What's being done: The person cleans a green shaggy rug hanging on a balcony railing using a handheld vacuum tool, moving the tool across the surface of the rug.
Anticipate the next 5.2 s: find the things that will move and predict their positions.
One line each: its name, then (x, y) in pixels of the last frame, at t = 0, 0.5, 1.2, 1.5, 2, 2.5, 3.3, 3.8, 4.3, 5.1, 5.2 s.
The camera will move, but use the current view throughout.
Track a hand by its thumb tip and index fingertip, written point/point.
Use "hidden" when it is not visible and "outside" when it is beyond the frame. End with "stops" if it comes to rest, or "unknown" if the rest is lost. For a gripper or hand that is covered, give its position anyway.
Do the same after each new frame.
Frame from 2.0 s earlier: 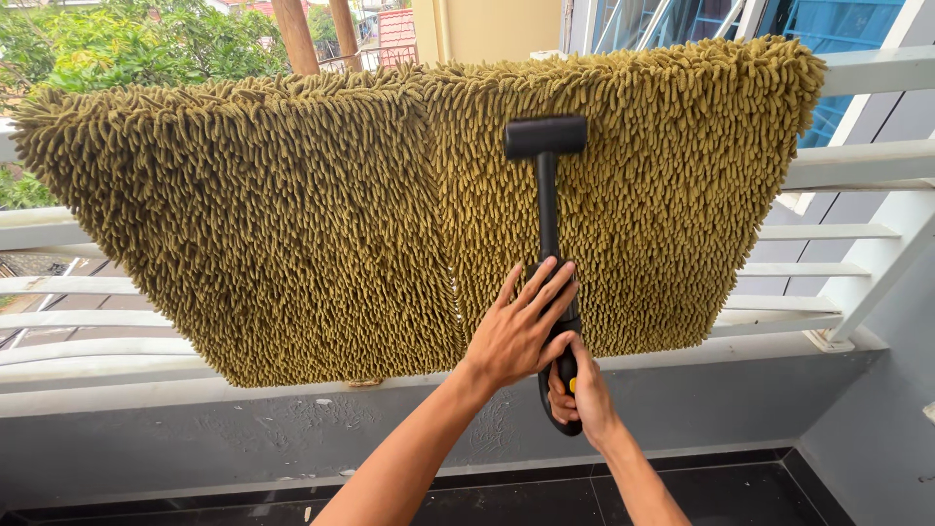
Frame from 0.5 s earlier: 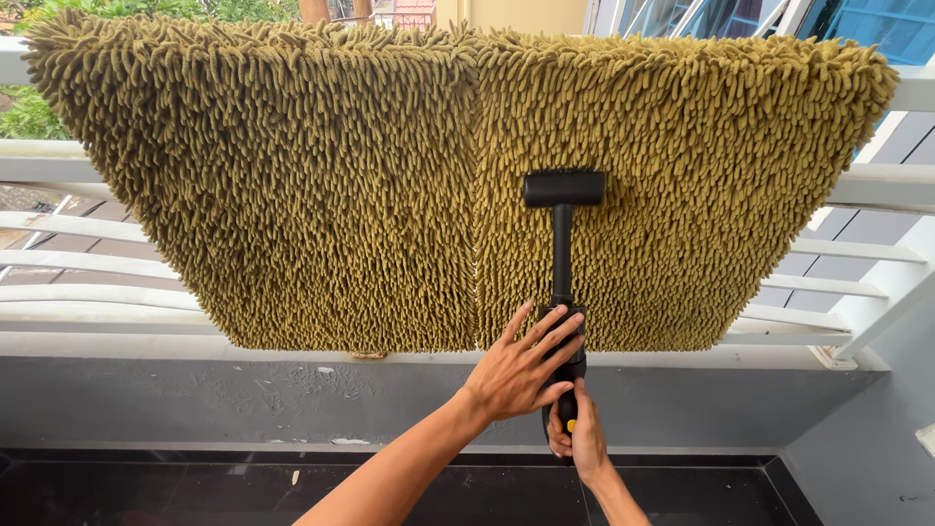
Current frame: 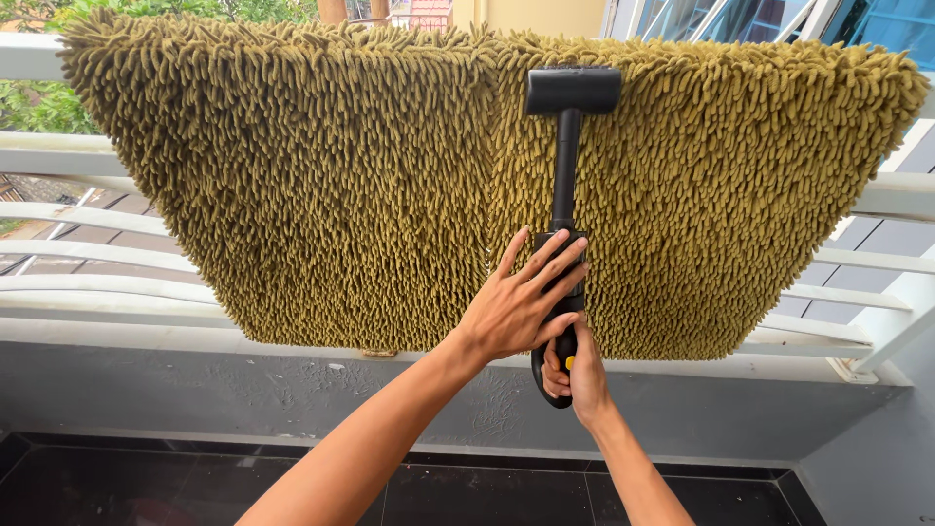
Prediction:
black handheld vacuum: (562, 231) (556, 283) (552, 226) (556, 293) (559, 237) (530, 208) (501, 218) (478, 255) (468, 217) (449, 283) (449, 281)
left hand: (580, 320)/(582, 263) (562, 364)/(573, 311) (564, 309)/(573, 250) (563, 370)/(574, 319) (565, 322)/(575, 264) (538, 290)/(544, 236) (513, 298)/(510, 233) (504, 322)/(502, 259) (489, 306)/(486, 236) (459, 370)/(461, 307) (459, 371)/(462, 305)
right hand: (584, 315)/(559, 365) (566, 362)/(547, 401) (565, 308)/(545, 356) (566, 369)/(552, 409) (572, 322)/(551, 369) (541, 289)/(520, 343) (516, 311)/(484, 360) (506, 325)/(480, 378) (497, 301)/(465, 354) (469, 353)/(443, 400) (468, 354)/(438, 397)

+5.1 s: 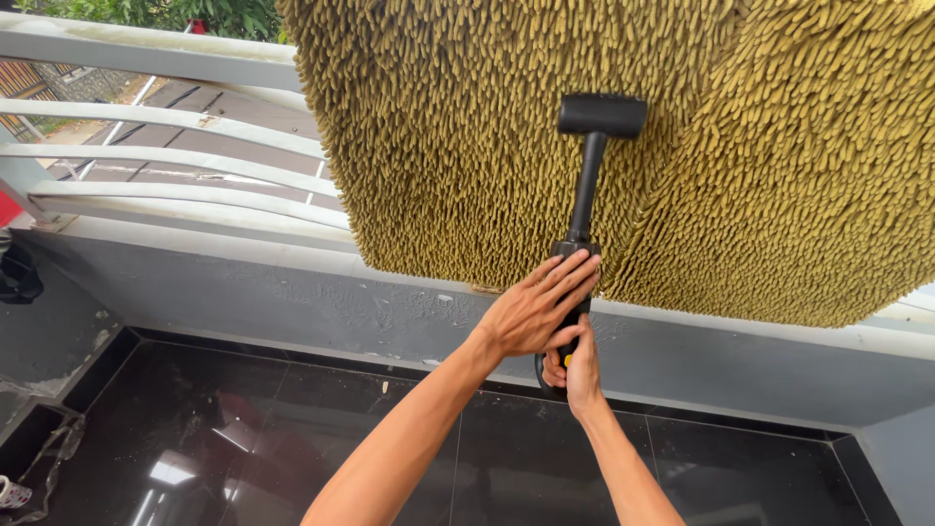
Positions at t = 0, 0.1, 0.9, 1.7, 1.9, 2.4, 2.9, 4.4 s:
black handheld vacuum: (579, 243) (582, 240) (549, 189) (543, 134) (526, 156) (523, 229) (505, 156) (456, 206)
left hand: (589, 330)/(595, 268) (591, 332)/(601, 266) (577, 276)/(566, 207) (564, 223)/(565, 155) (550, 238)/(547, 176) (534, 307)/(545, 248) (518, 245)/(520, 180) (462, 282)/(470, 225)
right hand: (588, 314)/(559, 356) (590, 314)/(556, 353) (574, 269)/(539, 316) (567, 227)/(539, 286) (553, 240)/(528, 296) (537, 301)/(516, 351) (530, 245)/(506, 299) (482, 280)/(464, 332)

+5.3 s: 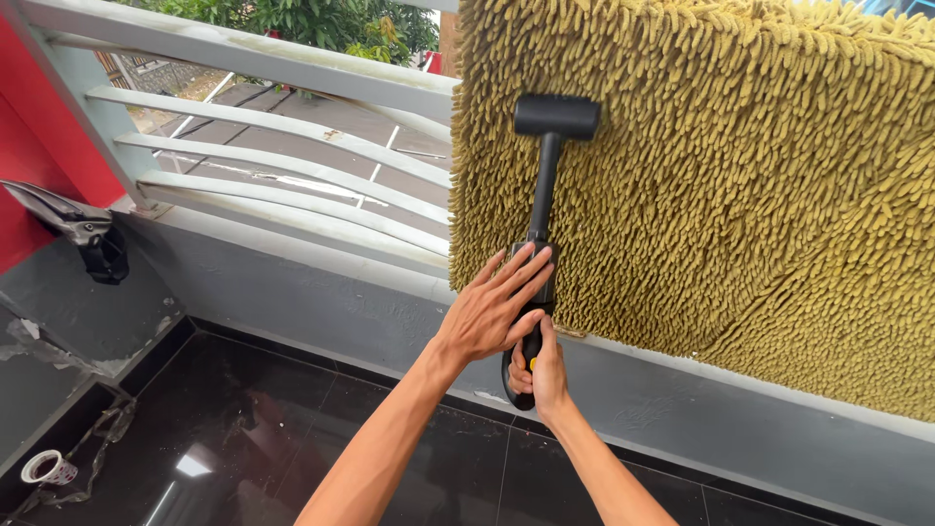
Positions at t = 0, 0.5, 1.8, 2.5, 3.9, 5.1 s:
black handheld vacuum: (536, 243) (528, 168) (588, 184) (609, 238) (748, 199) (785, 237)
left hand: (542, 313)/(549, 261) (535, 246)/(541, 193) (591, 262)/(604, 209) (596, 315)/(621, 266) (760, 285)/(770, 227) (806, 323)/(809, 265)
right hand: (549, 316)/(526, 363) (543, 254)/(513, 299) (593, 267)/(558, 317) (615, 317)/(579, 361) (734, 290)/(694, 336) (788, 323)/(761, 370)

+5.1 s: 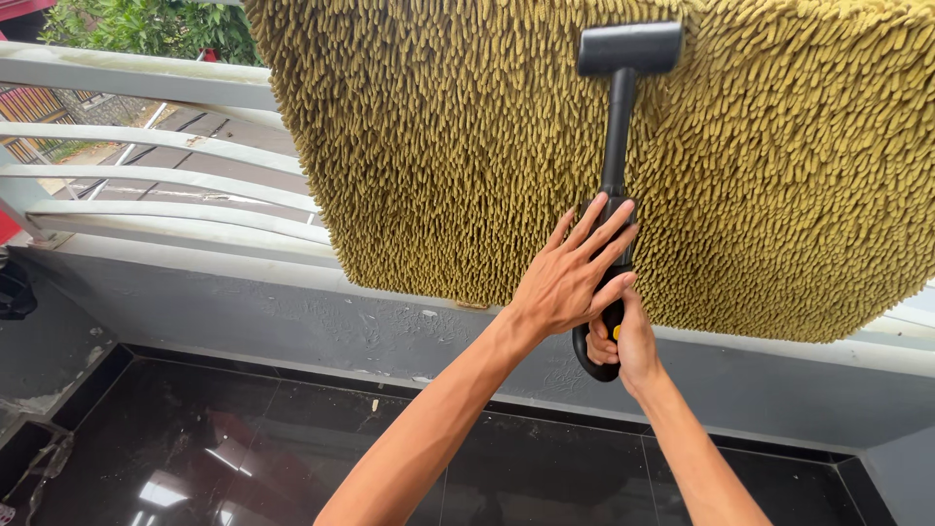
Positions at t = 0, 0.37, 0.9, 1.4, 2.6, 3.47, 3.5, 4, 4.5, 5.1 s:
black handheld vacuum: (611, 199) (613, 256) (656, 189) (638, 244) (682, 238) (696, 280) (699, 275) (653, 251) (693, 274) (682, 277)
left hand: (632, 279)/(632, 223) (624, 338)/(633, 282) (671, 287)/(674, 219) (642, 334)/(654, 274) (678, 340)/(689, 274) (689, 375)/(704, 316) (692, 373)/(708, 313) (656, 345)/(667, 284) (685, 373)/(700, 313) (685, 367)/(698, 311)
right hand: (628, 281)/(607, 330) (630, 333)/(614, 382) (671, 281)/(639, 333) (647, 324)/(625, 374) (690, 324)/(651, 372) (705, 360)/(678, 408) (709, 358)/(680, 406) (671, 332)/(650, 382) (698, 360)/(670, 406) (694, 356)/(675, 405)

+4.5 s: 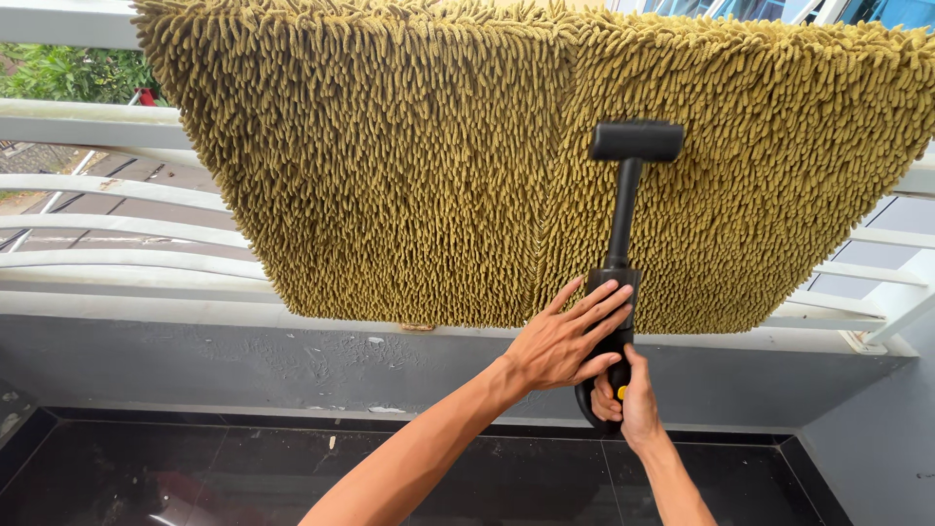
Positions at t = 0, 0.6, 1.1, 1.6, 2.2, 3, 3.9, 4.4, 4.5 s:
black handheld vacuum: (617, 269) (608, 273) (639, 247) (620, 281) (661, 233) (683, 221) (700, 228) (692, 296) (714, 269)
left hand: (620, 359)/(626, 303) (619, 354)/(625, 302) (648, 341)/(653, 283) (627, 360)/(636, 317) (664, 332)/(668, 284) (685, 329)/(691, 273) (696, 334)/(711, 278) (673, 390)/(702, 349) (696, 368)/(721, 320)
right hand: (633, 347)/(613, 394) (629, 345)/(618, 392) (659, 325)/(635, 376) (642, 353)/(631, 402) (677, 308)/(659, 357) (703, 299)/(680, 352) (733, 305)/(702, 362) (718, 367)/(690, 419) (741, 345)/(706, 397)

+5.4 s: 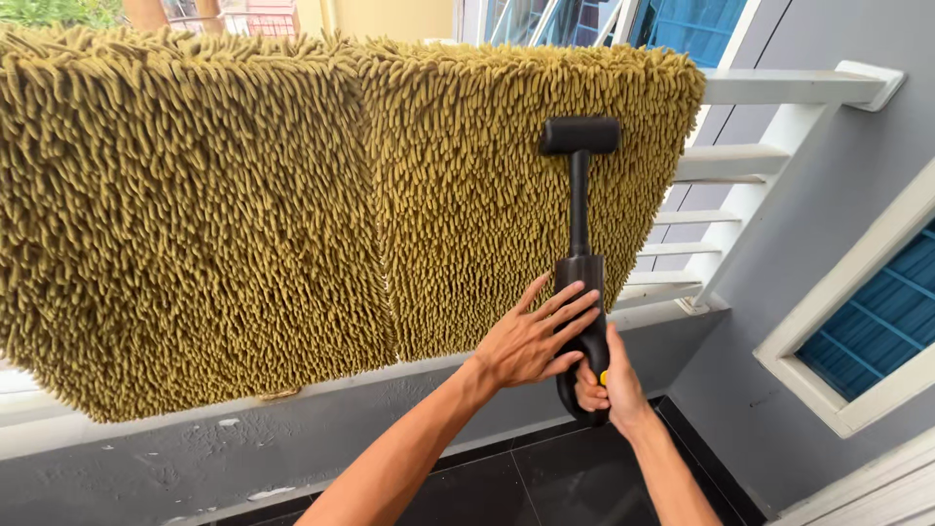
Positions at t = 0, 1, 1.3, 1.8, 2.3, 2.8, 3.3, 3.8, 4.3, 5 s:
black handheld vacuum: (580, 262) (591, 251) (593, 240) (588, 284) (600, 238) (629, 267) (636, 255) (648, 265) (602, 256) (587, 232)
left hand: (583, 358)/(594, 307) (591, 351)/(607, 302) (600, 332)/(610, 283) (592, 371)/(606, 326) (605, 323)/(615, 279) (625, 358)/(645, 313) (638, 336)/(650, 296) (645, 356)/(659, 314) (607, 343)/(615, 299) (597, 333)/(598, 281)
right hand: (615, 324)/(598, 381) (629, 319)/(616, 373) (631, 299)/(620, 353) (621, 341)/(612, 392) (631, 295)/(624, 343) (665, 328)/(654, 381) (669, 310)/(663, 360) (679, 325)/(670, 378) (633, 312)/(629, 364) (618, 300)/(607, 356)

